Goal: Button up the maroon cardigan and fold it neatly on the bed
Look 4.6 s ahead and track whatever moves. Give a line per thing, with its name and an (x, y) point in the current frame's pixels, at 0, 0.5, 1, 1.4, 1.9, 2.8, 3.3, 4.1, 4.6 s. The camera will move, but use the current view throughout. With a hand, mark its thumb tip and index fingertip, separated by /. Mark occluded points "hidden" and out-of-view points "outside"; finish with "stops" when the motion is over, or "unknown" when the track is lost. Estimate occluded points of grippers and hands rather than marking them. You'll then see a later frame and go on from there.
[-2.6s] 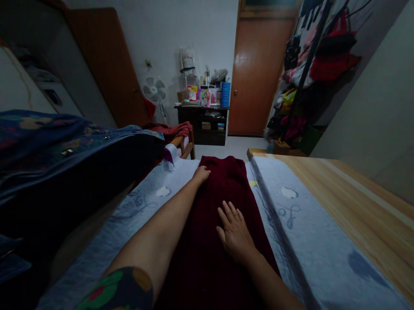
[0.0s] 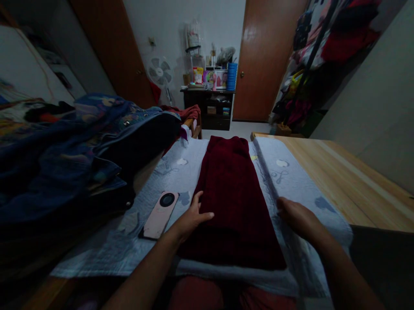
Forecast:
maroon cardigan: (230, 188) (230, 190) (234, 191) (233, 190) (233, 185) (232, 181) stops
left hand: (214, 214)/(204, 192) (223, 212)/(218, 185) (214, 173)/(217, 168) (218, 157)/(216, 153) (220, 152)/(218, 147) (224, 148)/(221, 143) (225, 150)/(223, 145) (226, 149)/(225, 144) (228, 148)/(225, 144)
right hand: (280, 209)/(278, 210) (235, 221)/(229, 201) (283, 182)/(280, 172) (302, 184)/(298, 178) (267, 173)/(268, 178) (264, 178)/(260, 178) (246, 161)/(245, 164) (247, 165)/(247, 168) (257, 172)/(255, 171)

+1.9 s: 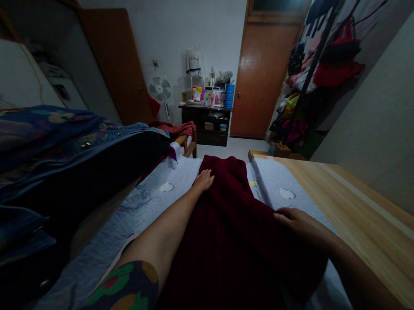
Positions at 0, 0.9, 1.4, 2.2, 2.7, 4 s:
maroon cardigan: (228, 226) (227, 216) (226, 214) (225, 214) (226, 214) (225, 226)
left hand: (214, 176)/(211, 170) (218, 171)/(215, 165) (219, 174)/(217, 166) (221, 172)/(220, 165) (223, 171)/(220, 165) (220, 178)/(217, 175)
right hand: (273, 215)/(274, 222) (267, 218)/(262, 217) (244, 193)/(243, 195) (246, 199)/(245, 202) (259, 209)/(256, 206) (283, 232)/(277, 224)

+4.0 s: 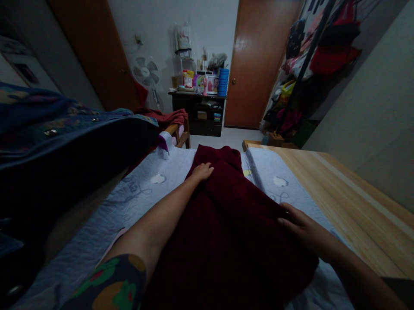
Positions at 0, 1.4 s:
right hand: (277, 219)/(271, 211) (259, 264)/(242, 227)

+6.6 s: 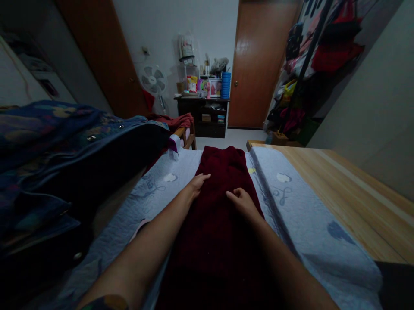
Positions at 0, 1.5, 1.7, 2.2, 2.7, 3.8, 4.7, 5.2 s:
maroon cardigan: (222, 207) (224, 215) (223, 216) (224, 219) (226, 221) (220, 204) (223, 198) (224, 196)
left hand: (212, 177)/(211, 173) (213, 220)/(206, 204) (213, 232)/(210, 213) (214, 256)/(203, 219) (222, 263)/(228, 240) (223, 236)/(228, 223) (210, 158)/(212, 159) (221, 153)/(217, 155)
right hand: (228, 193)/(232, 196) (239, 211)/(242, 203) (235, 220)/(240, 208) (234, 239)/(244, 213) (231, 213)/(228, 202) (211, 174)/(209, 173) (211, 179)/(209, 173) (211, 179)/(209, 173)

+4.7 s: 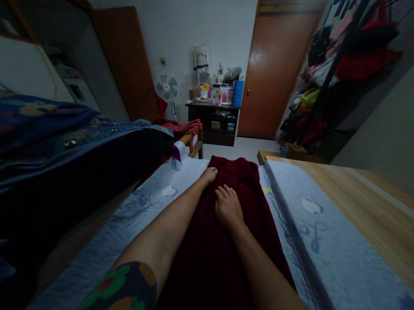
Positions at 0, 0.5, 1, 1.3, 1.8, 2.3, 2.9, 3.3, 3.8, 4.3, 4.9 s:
maroon cardigan: (230, 226) (232, 222) (232, 219) (232, 220) (232, 218) (231, 218) (231, 219) (231, 219) (229, 223) (230, 233) (230, 245)
left hand: (218, 171)/(220, 173) (230, 165)/(226, 167) (226, 161)/(224, 161) (226, 166)/(224, 163) (226, 165)/(229, 162) (224, 164)/(227, 160) (230, 170)/(228, 164) (229, 170)/(228, 161) (227, 183)/(229, 176) (228, 183)/(228, 176) (227, 213)/(233, 203)
right hand: (217, 200)/(215, 191) (217, 200)/(215, 191) (217, 201)/(216, 191) (216, 202)/(217, 190) (215, 203)/(217, 190) (215, 203)/(221, 188) (215, 204)/(221, 189) (215, 205)/(221, 189) (216, 205)/(224, 189) (209, 256)/(220, 223) (209, 266)/(220, 232)

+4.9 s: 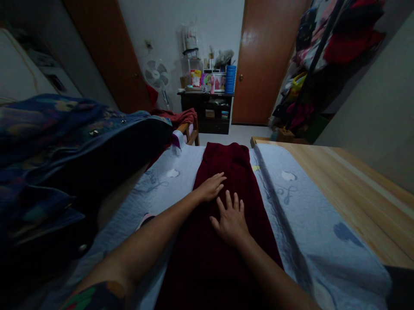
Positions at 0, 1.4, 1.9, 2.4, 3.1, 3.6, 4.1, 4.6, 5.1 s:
maroon cardigan: (225, 205) (226, 214) (225, 215) (224, 216) (224, 217) (227, 212) (225, 214) (226, 213) (227, 216)
left hand: (222, 184)/(227, 177) (198, 226)/(204, 209) (197, 215)/(200, 204) (196, 217)/(201, 207) (198, 222)/(207, 212) (227, 249)/(223, 215) (227, 248)/(223, 215) (225, 246)/(224, 220) outside/(233, 255)
right hand: (210, 218)/(217, 197) (220, 261)/(209, 244) (202, 272)/(196, 268) (199, 273)/(193, 272) (218, 297)/(202, 279) (219, 205)/(220, 190) (219, 204)/(224, 189) (240, 239)/(239, 221) (245, 269)/(240, 263)

